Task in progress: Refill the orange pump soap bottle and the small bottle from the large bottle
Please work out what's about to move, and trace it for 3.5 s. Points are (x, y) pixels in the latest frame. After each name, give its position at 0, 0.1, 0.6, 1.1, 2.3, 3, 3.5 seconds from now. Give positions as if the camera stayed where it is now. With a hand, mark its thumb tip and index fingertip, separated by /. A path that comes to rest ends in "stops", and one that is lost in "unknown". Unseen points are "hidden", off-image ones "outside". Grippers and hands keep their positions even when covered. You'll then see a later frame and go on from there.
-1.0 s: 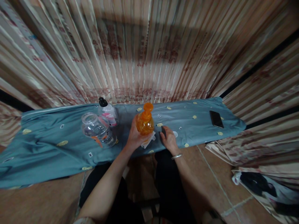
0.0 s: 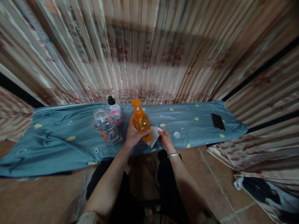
orange pump soap bottle: (142, 124) (142, 124) (144, 122) (146, 120) (152, 120) (149, 122) (148, 121)
white tissue: (155, 135) (156, 135) (152, 124) (152, 119) (159, 118) (155, 124) (157, 121)
left hand: (150, 130)/(138, 116) (150, 130)/(137, 116) (154, 131)/(141, 116) (154, 130)/(143, 116) (154, 144)/(146, 125) (146, 121)/(145, 112) (149, 131)/(143, 118)
right hand: (158, 128)/(158, 132) (159, 128)/(159, 131) (158, 113)/(152, 111) (149, 123)/(154, 111) (147, 124)/(160, 109) (154, 129)/(158, 115) (154, 128)/(160, 113)

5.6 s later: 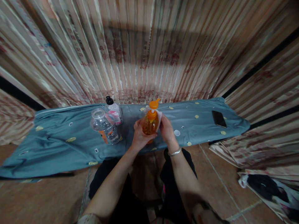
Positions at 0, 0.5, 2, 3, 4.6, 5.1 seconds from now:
orange pump soap bottle: (150, 123) (148, 124) (141, 124) (133, 127) (146, 125) (146, 125)
white tissue: (159, 118) (153, 132) (147, 119) (149, 141) hidden (154, 117)
right hand: (160, 113)/(151, 113) (154, 123)/(149, 124) (145, 114)/(136, 116) (148, 132)/(142, 135) (150, 121)/(145, 123) (153, 112)/(147, 114)

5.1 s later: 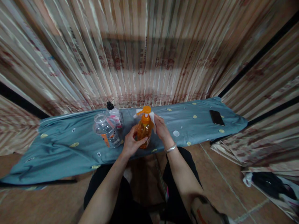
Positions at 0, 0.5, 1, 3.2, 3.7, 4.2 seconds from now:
orange pump soap bottle: (145, 128) (147, 127) (140, 127) (130, 129) stops
white tissue: (152, 119) (158, 123) (143, 116) (144, 123) (156, 130) (141, 139)
left hand: (147, 137)/(142, 126) (141, 131)/(138, 123) (152, 137)/(133, 120) (139, 139)/(125, 124) (138, 138)/(125, 124) (138, 137)/(124, 124)
right hand: (150, 114)/(145, 116) (157, 123)/(154, 120) (143, 116)/(137, 117) (142, 129)/(138, 126) (158, 136)/(152, 133) (146, 148)/(138, 146)

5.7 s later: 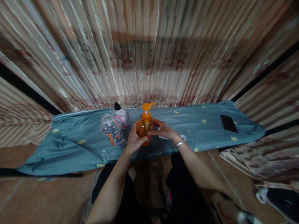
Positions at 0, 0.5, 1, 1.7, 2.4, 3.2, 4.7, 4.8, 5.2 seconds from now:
orange pump soap bottle: (145, 126) (146, 127) (174, 115) (175, 111) (179, 112) stops
white tissue: (164, 136) (164, 136) (164, 136) (168, 131) (169, 131) (161, 135) (148, 137) stops
right hand: (147, 134)/(145, 122) (142, 138)/(142, 126) (168, 123)/(170, 115) (173, 115)/(174, 110) (177, 116)/(178, 109) (160, 130)/(161, 129) (179, 146)/(183, 137) (181, 142)/(185, 134) (141, 127)/(144, 114)

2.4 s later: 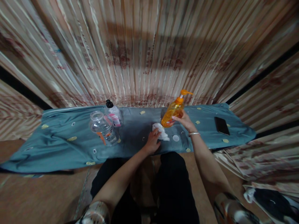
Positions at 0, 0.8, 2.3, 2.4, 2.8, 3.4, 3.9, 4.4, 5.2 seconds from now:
white tissue: (161, 131) (152, 135) (139, 135) stops
small clear bottle with pink label: (114, 116) (114, 116) (114, 116) (114, 116) (114, 116) (125, 113) (136, 143) (142, 154) (151, 154)
black bottle cap: (109, 104) (109, 104) (109, 104) (109, 104) (109, 104) (129, 99) (143, 126) (148, 142) (160, 146)
left hand: (159, 143)/(162, 133) (137, 158)/(138, 146) (117, 135)/(103, 126) (117, 135)/(104, 129) (117, 136)/(105, 131) (108, 138)/(86, 127) (140, 157)/(127, 134) (146, 163)/(139, 142) (151, 169)/(147, 146)
right hand: (171, 116)/(173, 109) (154, 130)/(155, 129) (171, 146)/(176, 137) (173, 143)/(178, 135) (134, 126)/(138, 113) (123, 114)/(129, 104) (136, 142)/(143, 129) (140, 142)/(147, 137) (157, 149)/(157, 140)

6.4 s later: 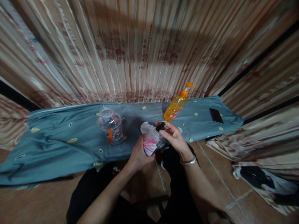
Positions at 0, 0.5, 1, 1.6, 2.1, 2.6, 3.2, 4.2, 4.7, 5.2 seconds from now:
large clear plastic bottle: (111, 126) (111, 126) (111, 126) (111, 126) (111, 126) (111, 126) (111, 127) (121, 123) (128, 122) (127, 123)
small clear bottle with pink label: (152, 142) (149, 143) (151, 144) (150, 138) (149, 134) (165, 125) (157, 122) (156, 121) (153, 121) (153, 122)
black bottle cap: (160, 127) (158, 129) (173, 124) (171, 128) stops
left hand: (153, 153)/(147, 135) (147, 154)/(144, 136) (151, 157)/(146, 137) (153, 150)/(143, 131) (157, 145)/(145, 128) (131, 144)/(133, 152) (125, 139)/(109, 130) (132, 144)/(123, 132) (129, 145)/(124, 132) (120, 143)/(114, 132)
right hand: (158, 131)/(157, 127) (156, 133)/(154, 128) (172, 127)/(168, 123) (169, 131)/(168, 127) (154, 154)/(149, 140) (160, 135)/(161, 130) (152, 134)/(155, 129) (151, 133)/(154, 128) stops

